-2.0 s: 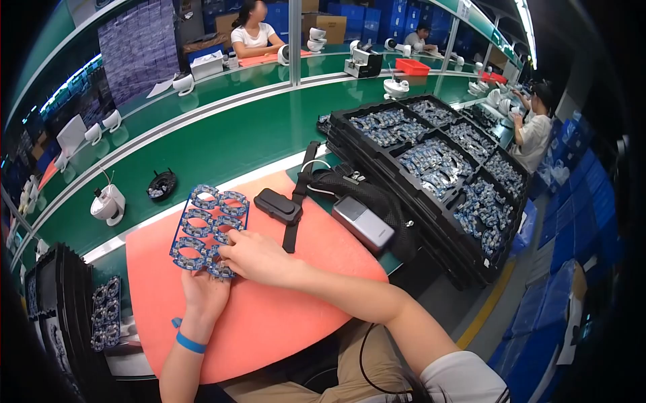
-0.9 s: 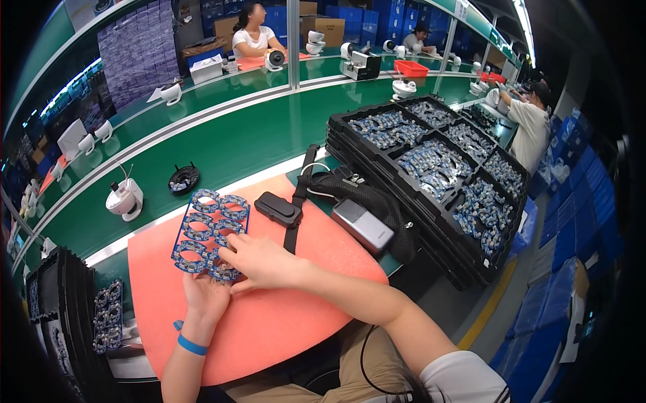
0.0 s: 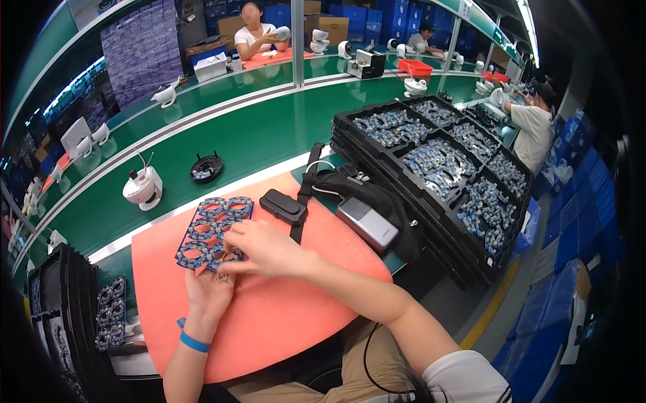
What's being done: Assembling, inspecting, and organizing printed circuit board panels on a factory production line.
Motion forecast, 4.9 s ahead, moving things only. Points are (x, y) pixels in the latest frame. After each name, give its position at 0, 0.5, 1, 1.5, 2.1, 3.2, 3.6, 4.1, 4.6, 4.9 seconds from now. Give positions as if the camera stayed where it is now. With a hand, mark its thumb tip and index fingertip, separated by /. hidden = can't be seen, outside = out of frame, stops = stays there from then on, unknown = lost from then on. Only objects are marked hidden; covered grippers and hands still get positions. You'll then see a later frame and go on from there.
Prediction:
blue circuit board panel: (214, 234) (217, 231) (210, 209) (219, 190) (226, 207) (216, 228) (219, 228) (216, 231) (221, 255) (226, 265)
left hand: (195, 253)/(218, 243) (198, 248)/(221, 238) (205, 249)/(212, 257) (188, 247)/(187, 270) (189, 242)/(185, 268) (279, 355)/(282, 360) unknown
right hand: (226, 267)/(236, 248) (250, 206)/(267, 217) (246, 198)/(240, 196) (257, 180)/(254, 174) (260, 180)/(254, 178) (242, 198)/(234, 197) (245, 196)/(236, 194) (243, 197)/(234, 196) (235, 214)/(223, 217) (230, 227)/(226, 232)

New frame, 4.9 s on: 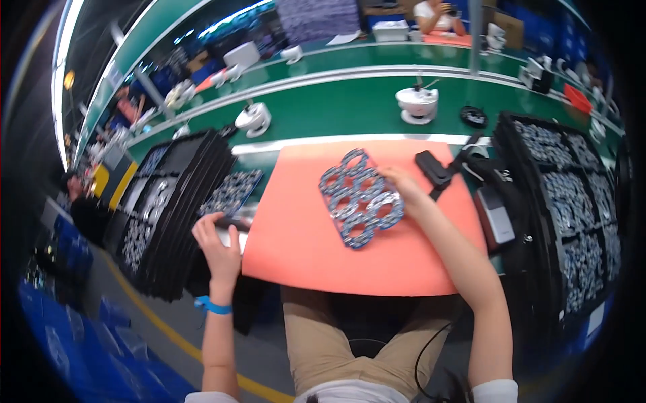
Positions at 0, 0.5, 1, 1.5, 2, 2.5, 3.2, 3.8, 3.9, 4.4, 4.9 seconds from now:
blue circuit board panel: (360, 198) (343, 196) (379, 152) (382, 150) (359, 200) (309, 191) (210, 190) stops
blue circuit board panel: (230, 193) (233, 186) (258, 156) (342, 174) (333, 168) (331, 175) (351, 176) stops
left hand: (232, 230)/(221, 217) (238, 201)/(223, 180) (273, 187)/(265, 163) (355, 195)/(360, 171) (354, 188)/(364, 177) (349, 198)/(352, 172) (367, 190)/(368, 164) (367, 185)/(363, 170) (366, 185)/(362, 168) (358, 186)/(357, 168) (357, 186)/(357, 177)
right hand: (379, 168)/(374, 171) (367, 171)/(360, 170) (403, 152)/(392, 149) (409, 150)/(398, 146) (379, 172)/(372, 171) (318, 163)/(310, 137) (204, 172)/(190, 161) stops

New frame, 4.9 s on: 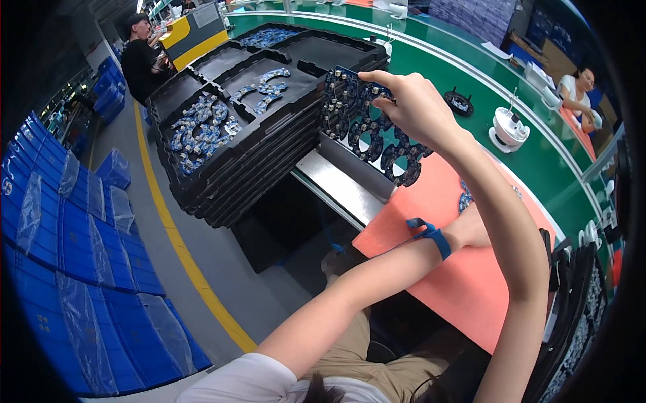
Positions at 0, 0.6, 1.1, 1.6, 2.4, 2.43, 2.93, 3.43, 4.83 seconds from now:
blue circuit board panel: (372, 128) (374, 128) (373, 128) (378, 153) (488, 162) (485, 166) (474, 173) stops
thin blue circuit board edge strip: hidden hidden hidden hidden hidden hidden (337, 153) (346, 153) (352, 157)
left hand: (510, 231)/(512, 221) (506, 230)/(509, 215) (494, 232)/(505, 219) (496, 234)/(505, 217) (469, 144)/(485, 147) (474, 148)/(487, 151) (465, 157)/(477, 157) (464, 162)/(476, 164) (462, 158)/(475, 157)
right hand: (378, 99)/(366, 74) (378, 94)/(373, 77) (383, 93)/(378, 79) (395, 132)/(394, 127) (517, 144)/(516, 142) (513, 148)/(515, 145) (357, 184)/(361, 174) (366, 184)/(370, 184) (374, 192)/(377, 187)

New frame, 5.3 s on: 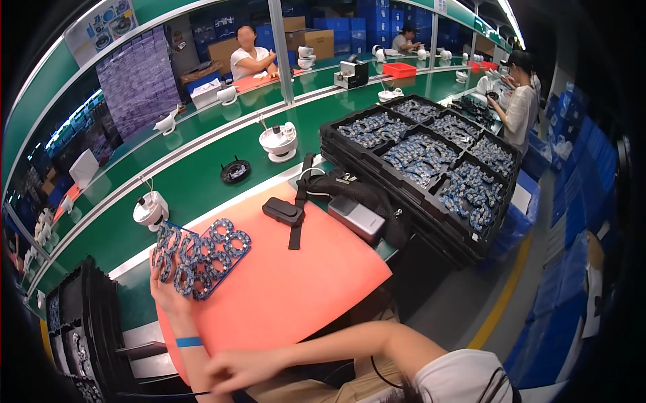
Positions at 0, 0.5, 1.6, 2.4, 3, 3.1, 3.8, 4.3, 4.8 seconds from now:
blue circuit board panel: (180, 260) (181, 259) (215, 298) (161, 297) (110, 337) (109, 339) (109, 341) (141, 321) (150, 298)
left hand: (155, 269)/(161, 250) (157, 269)/(164, 252) (165, 272)/(210, 280) (169, 266)/(167, 253) (206, 257)/(206, 256) (205, 257)/(205, 256) (207, 256)/(206, 256) (207, 257)/(207, 256) (220, 260)/(205, 257)
right hand: (217, 393)/(216, 392) (330, 340)/(327, 334) (200, 294)/(203, 274) (149, 283)/(158, 268) (101, 315)/(105, 302) (99, 317)/(103, 304) (96, 325)/(98, 312) (122, 294)/(131, 288) (135, 276)/(140, 266)

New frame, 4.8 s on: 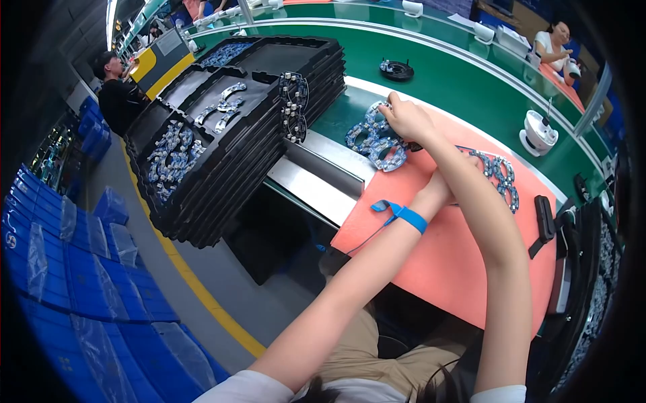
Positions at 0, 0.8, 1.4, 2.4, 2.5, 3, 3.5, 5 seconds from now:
blue circuit board panel: (490, 177) (490, 177) (490, 177) (490, 177) (490, 177) (473, 178) (471, 172) (476, 229)
two-ring circuit board piece: (294, 107) (314, 115) (315, 131) stops
left hand: (477, 187)/(473, 172) (469, 174)/(472, 176) (467, 174)/(471, 174) (477, 200)/(465, 150) (474, 206)/(461, 152) (466, 166)/(451, 139) (450, 150)/(447, 131) (476, 204)/(486, 190)
right hand: (381, 105)/(390, 103) (329, 95)/(327, 109) (326, 130)/(329, 125) (454, 256)/(454, 250) (464, 300)/(464, 296) (435, 330)/(447, 316) (503, 220)/(507, 203) (504, 196)/(501, 187)

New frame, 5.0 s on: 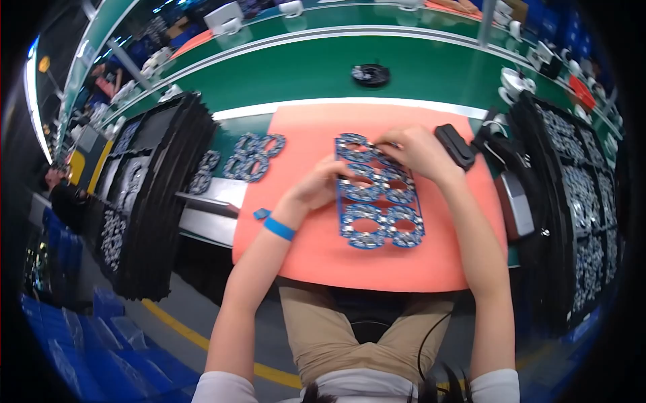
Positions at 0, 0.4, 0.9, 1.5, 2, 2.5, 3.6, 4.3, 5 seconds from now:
left hand: (351, 172)/(365, 152) (357, 168)/(369, 150) (352, 159)/(368, 150) (349, 161)/(365, 149) (348, 162)/(363, 150) (348, 162)/(364, 150) (346, 170)/(356, 155) (366, 169)/(374, 144) (363, 174)/(370, 149)
right hand: (388, 148)/(382, 141) (390, 150)/(387, 143) (401, 148)/(396, 141) (406, 147)/(402, 140) (408, 150)/(407, 145) (390, 155)/(385, 148) (355, 149)/(359, 140) (371, 144)/(372, 140) (373, 152)/(376, 148)

